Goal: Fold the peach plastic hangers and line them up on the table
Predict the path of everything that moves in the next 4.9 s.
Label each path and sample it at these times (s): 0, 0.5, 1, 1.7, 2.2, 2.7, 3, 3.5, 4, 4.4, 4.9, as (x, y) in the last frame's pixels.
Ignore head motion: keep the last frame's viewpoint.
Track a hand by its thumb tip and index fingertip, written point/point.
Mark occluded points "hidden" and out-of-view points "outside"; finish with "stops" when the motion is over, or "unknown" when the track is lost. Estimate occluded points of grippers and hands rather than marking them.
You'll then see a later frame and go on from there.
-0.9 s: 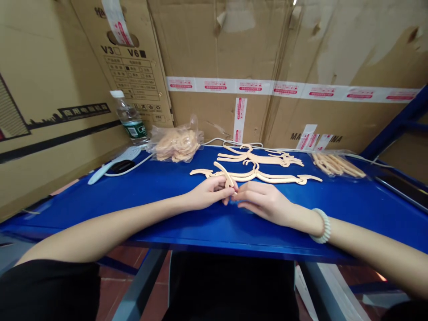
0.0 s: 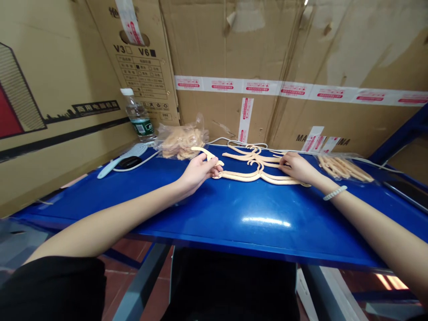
peach plastic hanger: (253, 157) (274, 153) (276, 160) (265, 169) (259, 158) (269, 149) (260, 175) stops
peach hanger end piece: (207, 155) (206, 152) (215, 157) (214, 160) (206, 158) (209, 164) hidden hidden hidden hidden hidden
left hand: (222, 158)/(216, 162) (224, 160)/(217, 160) (229, 168)/(222, 169) (225, 174)/(218, 171) (224, 166)/(213, 164) (234, 212)/(239, 218) (233, 204)/(240, 204) (233, 204)/(243, 200) (233, 206)/(244, 196) (234, 208)/(244, 210) (229, 210)/(231, 216)
right hand: (280, 166)/(281, 167) (292, 166)/(290, 166) (297, 175)/(294, 175) (290, 179)/(287, 179) (287, 179)/(286, 180) (296, 172)/(291, 169) (291, 189)/(297, 188) (292, 186)/(294, 187) (292, 183)/(295, 183) (312, 167)/(312, 168) (313, 186)/(312, 186)

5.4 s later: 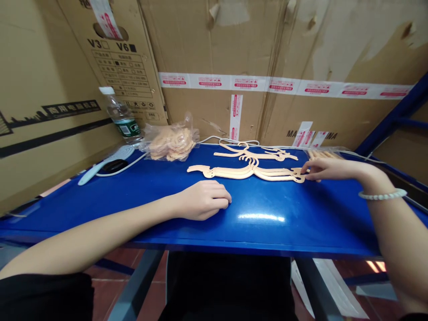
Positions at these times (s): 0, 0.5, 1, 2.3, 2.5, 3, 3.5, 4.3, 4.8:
peach hanger end piece: hidden hidden hidden (281, 154) (280, 153) (274, 150) (271, 142) (212, 159) (204, 157)
left hand: (222, 204)/(223, 210) (223, 204)/(225, 210) (222, 204)/(225, 209) (232, 202)/(231, 208) (232, 200)/(231, 207) (233, 201)/(232, 207) (233, 198)/(235, 205) (235, 163)/(228, 169) (229, 163)/(221, 168)
right hand: (305, 179)/(302, 177) (304, 179)/(302, 177) (303, 177)/(301, 176) (286, 152)/(283, 152) (287, 152)/(283, 151) (280, 153)/(282, 152) (276, 146)/(279, 146) (255, 156)/(251, 156) (260, 156)/(261, 157)

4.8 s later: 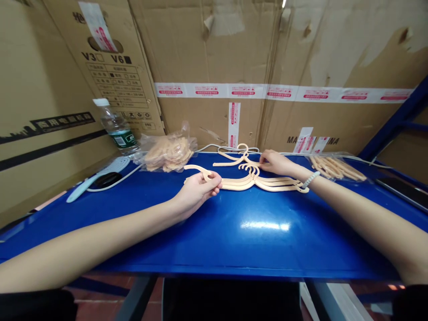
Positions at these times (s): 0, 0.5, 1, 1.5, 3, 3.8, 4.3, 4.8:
peach plastic hanger: (245, 158) (259, 161) (261, 176) (252, 179) (254, 180) (251, 188) (254, 188) (255, 189)
peach hanger end piece: (201, 170) (187, 175) (191, 180) (184, 179) (178, 179) (192, 200) hidden hidden
left hand: (228, 177)/(219, 181) (210, 179)/(205, 184) (207, 188)/(202, 190) (207, 188)/(195, 191) (205, 186)/(191, 187) (221, 240)/(232, 225) (219, 230)/(229, 216) (219, 232)/(229, 217)
right hand: (261, 164)/(262, 165) (277, 177)/(274, 178) (278, 189)/(272, 187) (274, 198)/(266, 197) (274, 195)/(266, 191) (273, 197)/(275, 199) (284, 186)/(278, 186) (322, 202)/(326, 202)

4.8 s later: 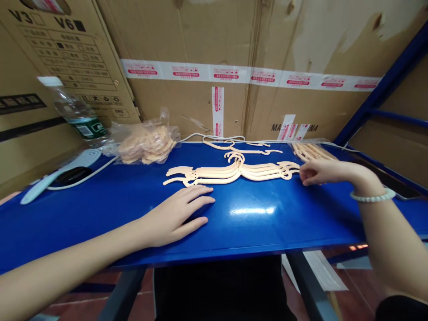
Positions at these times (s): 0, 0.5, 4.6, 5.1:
peach hanger end piece: (258, 144) (258, 144) (250, 129) (224, 142)
left hand: (205, 218)/(215, 203) (197, 210)/(214, 206) unknown
right hand: (302, 183)/(305, 183) (300, 185)/(303, 186) (252, 133)/(251, 135) (220, 144)/(226, 147)

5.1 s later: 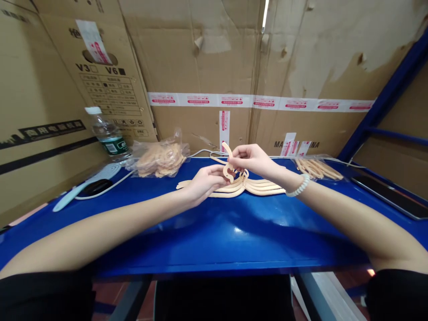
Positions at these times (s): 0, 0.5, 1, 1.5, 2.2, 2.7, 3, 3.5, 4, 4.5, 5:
peach plastic hanger: (236, 163) (237, 163) (244, 155) (248, 164) (255, 171) (251, 174) (251, 175) (243, 172) (250, 156) (244, 191) (244, 188)
peach hanger end piece: (229, 160) (228, 167) (208, 174) (186, 174) (194, 175) (189, 176) (189, 176) (182, 175) (187, 163) hidden hidden
left hand: (232, 181)/(232, 172) (232, 181)/(233, 181) (220, 187)/(218, 191) (206, 178)/(201, 181) (207, 184)/(201, 185) (203, 185)/(198, 185) (201, 185)/(198, 184) (200, 188)/(191, 185) (217, 207)/(214, 206) (224, 239)/(233, 217) (224, 227)/(228, 203)
right hand: (225, 162)/(231, 164) (254, 165)/(250, 165) (262, 159)/(265, 160) (273, 178)/(271, 174) (271, 182)/(274, 181) (267, 185)/(271, 184) (267, 185)/(270, 184) (262, 190)/(267, 189) (266, 181)/(269, 178) (272, 197)/(275, 195) (262, 189)/(257, 177)

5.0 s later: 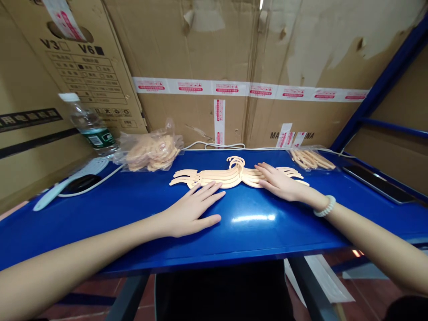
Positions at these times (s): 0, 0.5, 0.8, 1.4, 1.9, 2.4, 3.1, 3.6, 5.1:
peach plastic hanger: (241, 174) (236, 162) stops
peach plastic hanger: (241, 177) (236, 164) stops
peach plastic hanger: (241, 180) (236, 167) stops
peach plastic hanger: (241, 171) (236, 159) stops
peach plastic hanger: (241, 169) (236, 157) stops
left hand: (222, 219)/(225, 195) (222, 194)/(224, 179) (223, 193)/(224, 179) (223, 192)/(225, 178) (222, 192)/(225, 179) (221, 192)/(224, 179) (219, 194)/(225, 187) (212, 203)/(223, 196) unknown
right hand: (259, 181)/(254, 168) (250, 166)/(245, 159) (250, 165)/(246, 160) (251, 164)/(246, 159) (250, 164)/(245, 159) (249, 164)/(245, 159) (253, 165)/(247, 160) (272, 156)/(265, 155) (269, 177)/(260, 169)

